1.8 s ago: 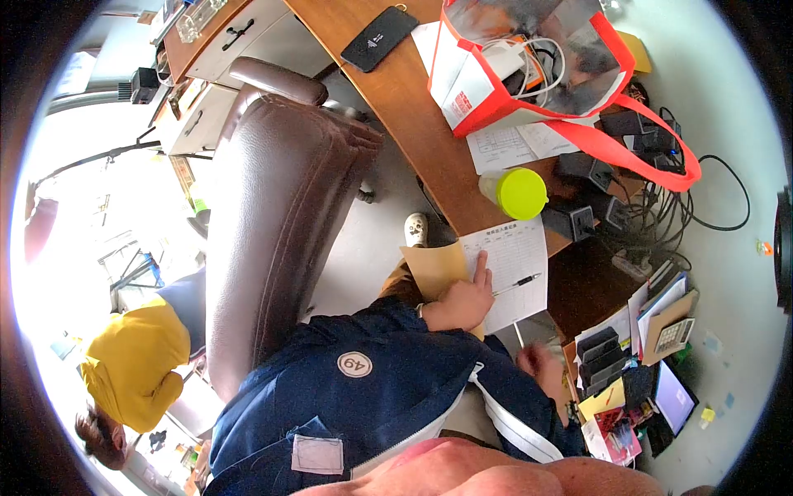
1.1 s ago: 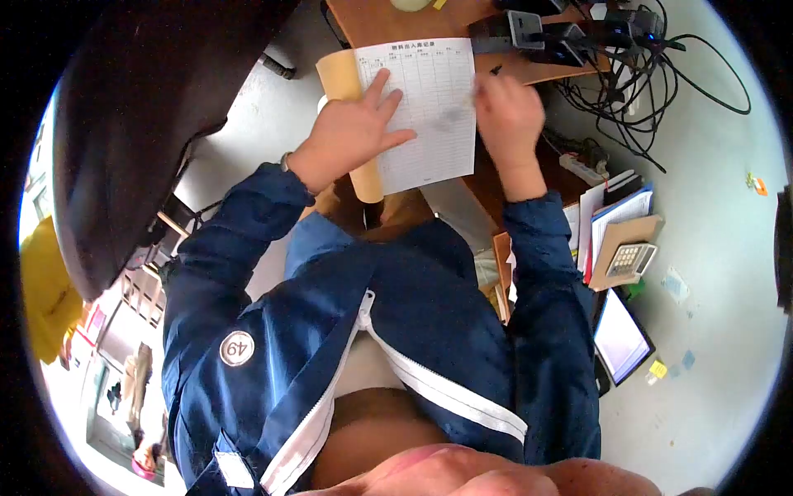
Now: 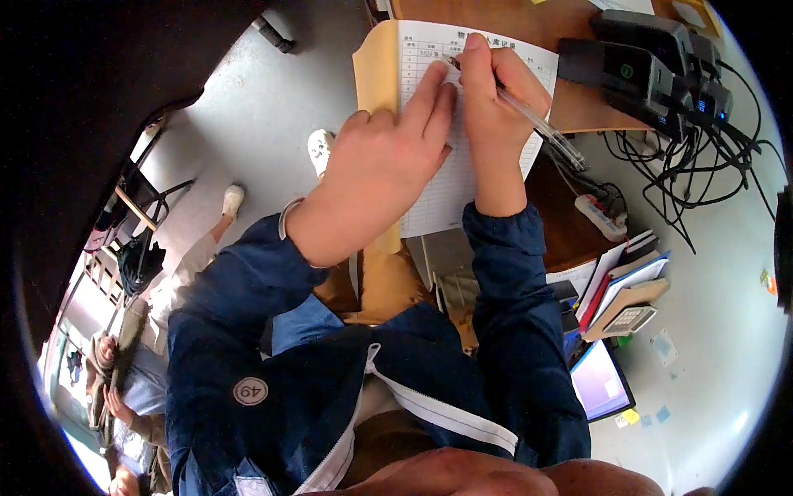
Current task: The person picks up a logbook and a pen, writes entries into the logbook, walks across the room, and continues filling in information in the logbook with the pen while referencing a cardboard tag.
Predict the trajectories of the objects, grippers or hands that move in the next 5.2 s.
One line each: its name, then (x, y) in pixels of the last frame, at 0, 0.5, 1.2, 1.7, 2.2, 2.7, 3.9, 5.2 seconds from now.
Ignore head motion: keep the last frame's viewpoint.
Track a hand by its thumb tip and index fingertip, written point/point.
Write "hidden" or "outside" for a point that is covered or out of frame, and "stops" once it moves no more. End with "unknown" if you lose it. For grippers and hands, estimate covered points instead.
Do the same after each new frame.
clear pen with black grip: (517, 108) (516, 107) (523, 111) (522, 110) (522, 109) (534, 114) (535, 117) (533, 120)
right hand: (468, 41)/(471, 71) (469, 42)/(468, 69) (478, 42)/(473, 69) (474, 42)/(471, 69) (477, 43)/(474, 75) (495, 43)/(480, 64) (499, 46)/(485, 69) (486, 49)/(486, 79)

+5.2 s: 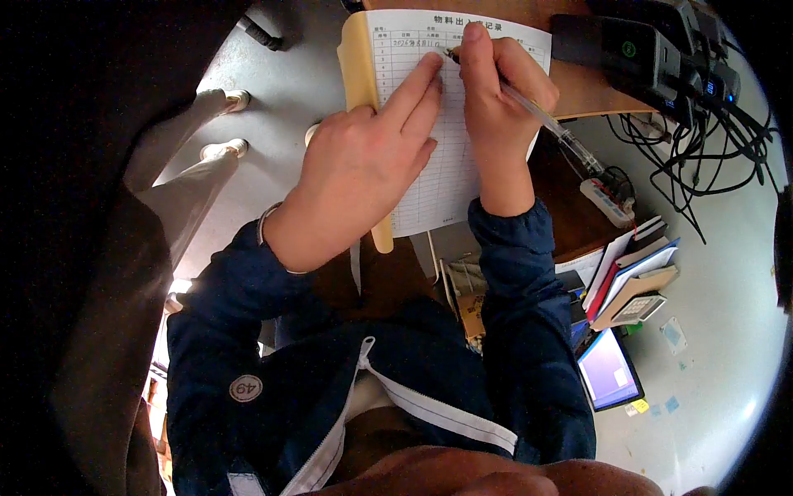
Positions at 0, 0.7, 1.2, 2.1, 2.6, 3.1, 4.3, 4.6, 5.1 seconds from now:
logbook with tan cover: (440, 123) (444, 123) (448, 120) (449, 113) stops
clear pen with black grip: (525, 105) (549, 97) (541, 108) (539, 105) (557, 119) (568, 118) (553, 105) stops
left hand: (417, 147)/(428, 84) (430, 138)/(441, 90) (435, 135)/(448, 90) (434, 133)/(448, 86) (434, 141)/(453, 83) (445, 138)/(471, 87) stops
right hand: (464, 31)/(469, 63) (503, 28)/(486, 48) (486, 32)/(485, 58) (490, 29)/(486, 61) (517, 37)/(503, 56) (540, 47)/(510, 46) (507, 30)/(501, 56) stops

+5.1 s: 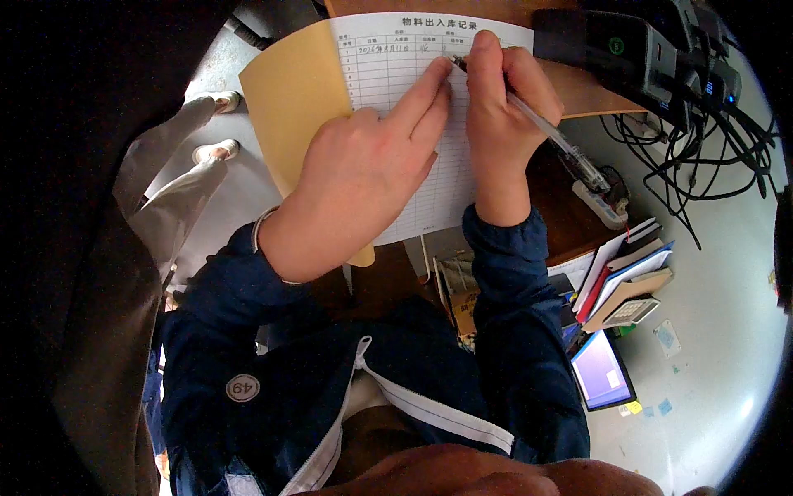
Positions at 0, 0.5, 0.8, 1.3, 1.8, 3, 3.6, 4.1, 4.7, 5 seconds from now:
logbook with tan cover: (420, 124) (421, 121) (421, 122) (417, 135) (365, 126) (377, 121) (390, 117) (307, 303) (307, 318) (230, 454)
left hand: (416, 147)/(437, 97) (417, 147)/(440, 95) (417, 145)/(438, 96) (417, 173)/(436, 114) (268, 387)/(266, 365) (344, 204)/(278, 170) (339, 234)/(322, 209) (308, 352)/(316, 301) (273, 421)/(284, 356) (261, 440)/(257, 342)
right hand: (478, 37)/(477, 68) (484, 38)/(483, 71) (485, 36)/(482, 67) (512, 44)/(485, 58) (479, 18)/(458, 18) outside outside (496, 158)/(514, 113) (469, 300)/(436, 201) outside/(379, 494)

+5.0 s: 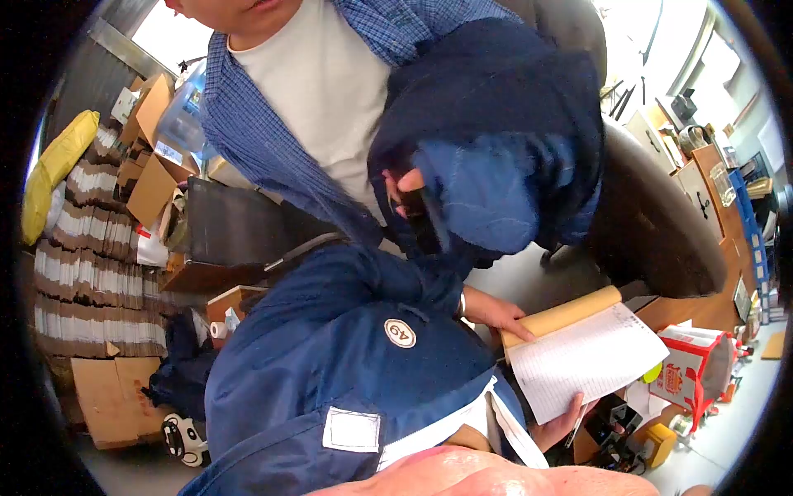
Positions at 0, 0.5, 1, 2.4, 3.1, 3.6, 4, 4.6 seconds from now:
logbook with tan cover: (580, 353) (593, 381) (593, 425) (257, 217) (255, 205) (300, 135) (304, 97) (282, 74)
clear pen with black grip: hidden hidden outside (293, 240) (268, 170) (326, 115) (330, 82) (310, 51)
left hand: (532, 340)/(526, 331) (109, 168)/(155, 141) (453, 333)/(477, 338) (263, 240)/(266, 222) (249, 250)/(251, 242) (234, 239)/(242, 237) (235, 205)/(242, 206) (226, 185)/(233, 180)
right hand: (580, 398)/(598, 381) (585, 433)/(608, 415) (577, 486)/(593, 471) (280, 244)/(279, 227) (253, 191)/(265, 173) (303, 126)/(312, 114) (310, 91)/(318, 83) (288, 64)/(298, 54)

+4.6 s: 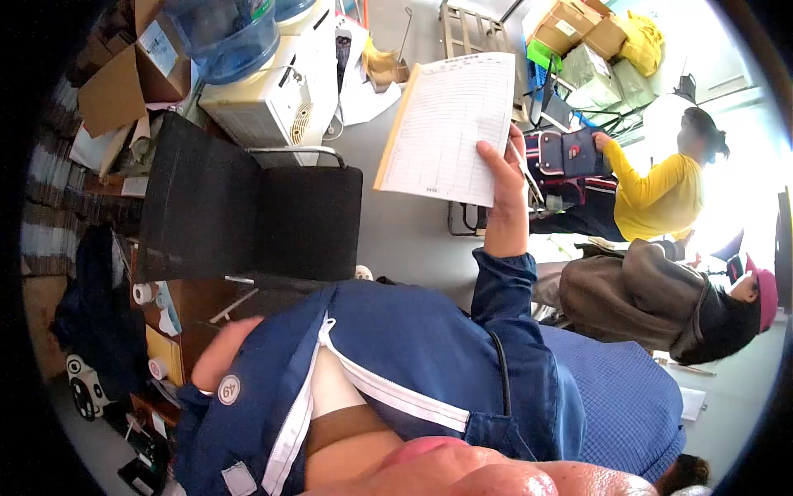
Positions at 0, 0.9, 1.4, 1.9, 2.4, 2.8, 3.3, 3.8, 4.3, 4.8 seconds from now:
logbook with tan cover: (446, 130) (410, 159) (432, 162) (432, 168) (436, 198) (322, 209) (397, 125) (432, 76) (413, 20) outside
clear pen with black grip: (525, 171) (505, 195) (525, 203) (522, 210) (520, 244) (410, 231) (461, 141) (544, 86) outside (535, 6)
brown cardboard tag: hidden hidden hidden (277, 290) (250, 266) hidden hidden hidden hidden hidden
left hand: (263, 334)/(273, 320) (259, 347)/(265, 337) (243, 312)/(248, 310) (275, 289)/(271, 295) (223, 240)/(228, 218) (271, 219)/(295, 215) (365, 133)/(368, 136) (417, 72)/(413, 76) (407, 11)/(402, 17) outside
right hand: (480, 145)/(494, 120) (454, 185)/(468, 144) (475, 190)/(491, 148) (472, 194)/(485, 156) (474, 226)/(486, 184) (355, 229)/(369, 187) (432, 134)/(430, 118) (550, 57)/(539, 50) outside outside

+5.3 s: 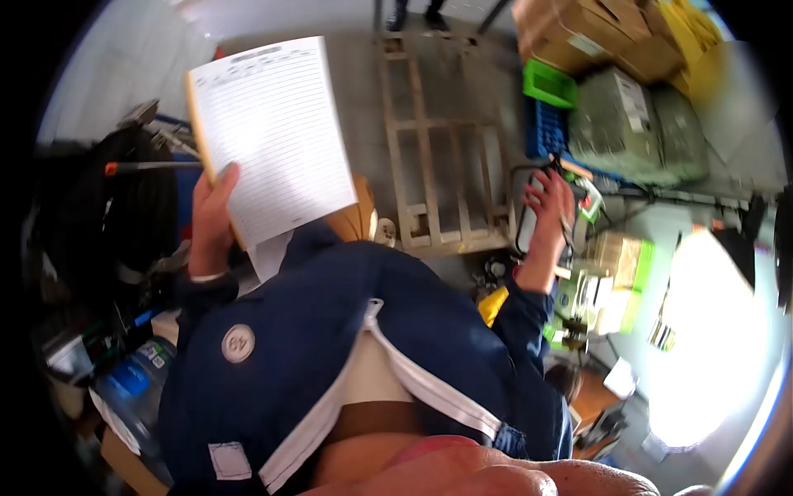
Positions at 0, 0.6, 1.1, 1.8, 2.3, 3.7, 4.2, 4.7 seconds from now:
logbook with tan cover: (273, 139) outside outside outside hidden outside outside outside
clear pen with black grip: (564, 227) (493, 33) outside outside outside outside outside outside
left hand: (233, 165)/(244, 151) outside outside outside unknown
right hand: (558, 181)/(550, 171) (476, 16)/(477, 20) outside outside outside outside outside outside

